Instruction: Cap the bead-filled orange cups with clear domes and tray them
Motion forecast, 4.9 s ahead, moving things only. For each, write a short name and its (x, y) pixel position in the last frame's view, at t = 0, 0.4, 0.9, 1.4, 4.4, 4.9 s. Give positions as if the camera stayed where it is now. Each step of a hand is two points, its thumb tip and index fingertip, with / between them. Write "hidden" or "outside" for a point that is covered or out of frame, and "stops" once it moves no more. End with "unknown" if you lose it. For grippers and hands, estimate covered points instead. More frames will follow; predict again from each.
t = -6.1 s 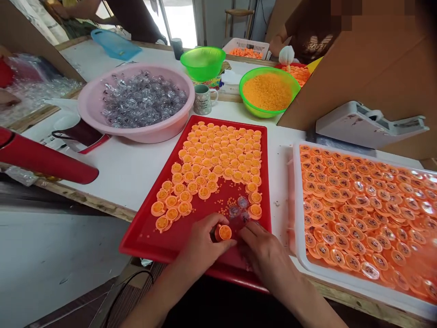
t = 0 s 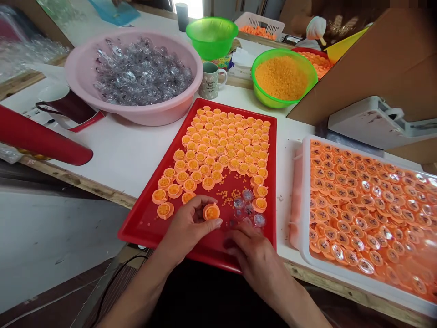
bead-filled orange cup: (211, 212) (213, 211) (217, 212) (232, 226) hidden hidden
bead-filled orange cup: (188, 198) (188, 198) (188, 198) (188, 198) hidden (206, 213)
clear plastic dome: hidden (237, 233) (232, 232) (233, 224) hidden hidden
left hand: (221, 217)/(217, 204) (222, 211)/(216, 205) (225, 210)/(225, 200) (238, 218)/(239, 227) unknown
right hand: (237, 245)/(231, 252) (239, 237)/(237, 245) (237, 240)/(228, 239) (243, 222)/(231, 225) unknown

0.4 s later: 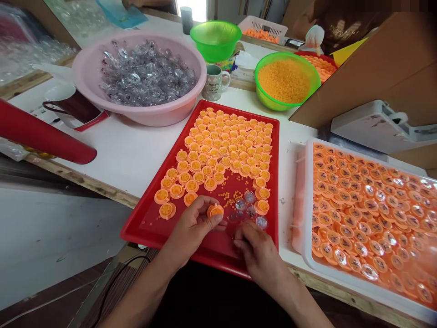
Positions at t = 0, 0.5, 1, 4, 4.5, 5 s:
bead-filled orange cup: (216, 212) (220, 213) (235, 228) hidden hidden hidden
bead-filled orange cup: (190, 199) (190, 199) (190, 199) hidden (208, 214) (212, 211)
clear plastic dome: (239, 235) (234, 234) (235, 226) hidden hidden hidden
left hand: (224, 212)/(219, 206) (228, 212)/(227, 202) (240, 220)/(242, 229) unknown
right hand: (241, 239)/(239, 247) (239, 242)/(230, 241) (246, 224)/(233, 227) unknown

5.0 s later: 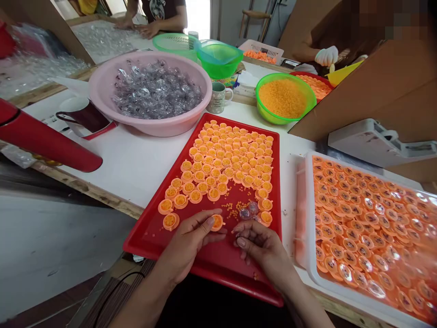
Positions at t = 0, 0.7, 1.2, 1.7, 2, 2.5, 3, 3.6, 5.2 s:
bead-filled orange cup: (216, 222) (238, 227) (239, 238) (240, 234) (240, 234) (241, 228) (242, 233) (243, 235) outside
clear plastic dome: (238, 237) (254, 232) (241, 236) (241, 232) (241, 232) (243, 226) (243, 227) (245, 232) outside
left hand: (220, 216)/(223, 212) (242, 223)/(243, 216) (248, 228)/(251, 239) (247, 228)/(249, 229) (245, 230)/(247, 224) (243, 231)/(240, 224) (247, 238)/(245, 229) (248, 239)/(253, 224) unknown
right hand: (235, 238)/(234, 233) (258, 231)/(260, 232) (247, 238)/(240, 240) (249, 228)/(247, 230) (252, 234)/(246, 236) (245, 236)/(250, 235) (250, 237)/(250, 240) (257, 243)/(250, 246) outside/(436, 252)

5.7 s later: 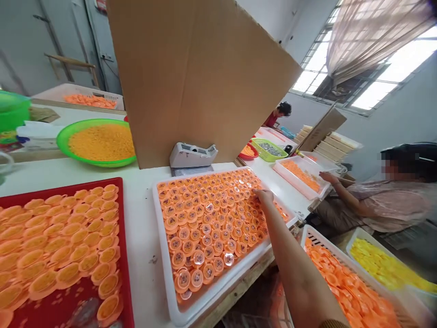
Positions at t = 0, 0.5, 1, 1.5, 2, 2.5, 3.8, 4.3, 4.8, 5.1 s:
bead-filled orange cup: hidden outside hidden hidden hidden outside (235, 223) hidden hidden hidden
clear plastic dome: hidden hidden hidden outside outside outside (245, 214) hidden hidden hidden

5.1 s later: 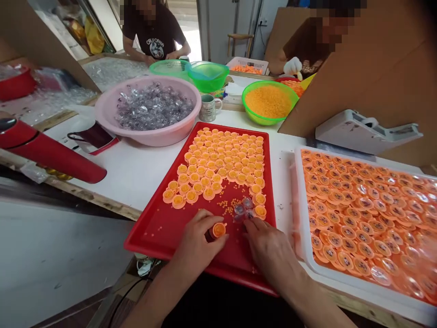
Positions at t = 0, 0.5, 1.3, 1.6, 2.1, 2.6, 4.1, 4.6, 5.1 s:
bead-filled orange cup: (218, 231) (215, 221) (232, 236) (232, 229) (235, 229) (234, 232) outside hidden hidden
bead-filled orange cup: (178, 201) (178, 201) (178, 201) (178, 201) (178, 201) (178, 201) hidden hidden (213, 226)
clear plastic dome: hidden (241, 227) (234, 234) (234, 229) (236, 226) (235, 229) outside hidden hidden
left hand: (224, 232)/(226, 223) (218, 218)/(223, 208) (237, 227)/(245, 223) (240, 238)/(242, 222) (239, 236)/(242, 219) (234, 236)/(244, 228) unknown
right hand: (252, 233)/(244, 233) (244, 228)/(241, 220) (246, 230)/(232, 240) (245, 230)/(242, 222) (250, 238)/(244, 237) (249, 239)/(244, 228) outside unknown

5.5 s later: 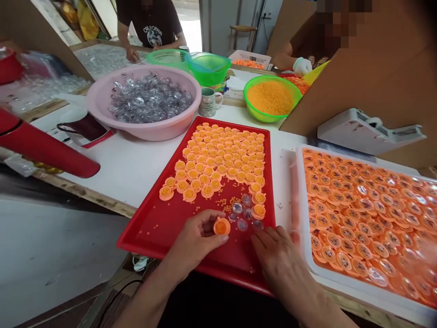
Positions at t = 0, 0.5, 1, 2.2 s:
bead-filled orange cup: (221, 228) (222, 226) (226, 227) (230, 235)
clear plastic dome: (255, 240) (239, 236) (238, 231) (229, 232)
left hand: (229, 233)/(226, 218) (230, 234)/(230, 218) (231, 235)/(232, 219) (230, 242)/(241, 227)
right hand: (262, 244)/(253, 251) (241, 238)/(240, 229) (240, 235)/(243, 231) (243, 241)/(238, 245)

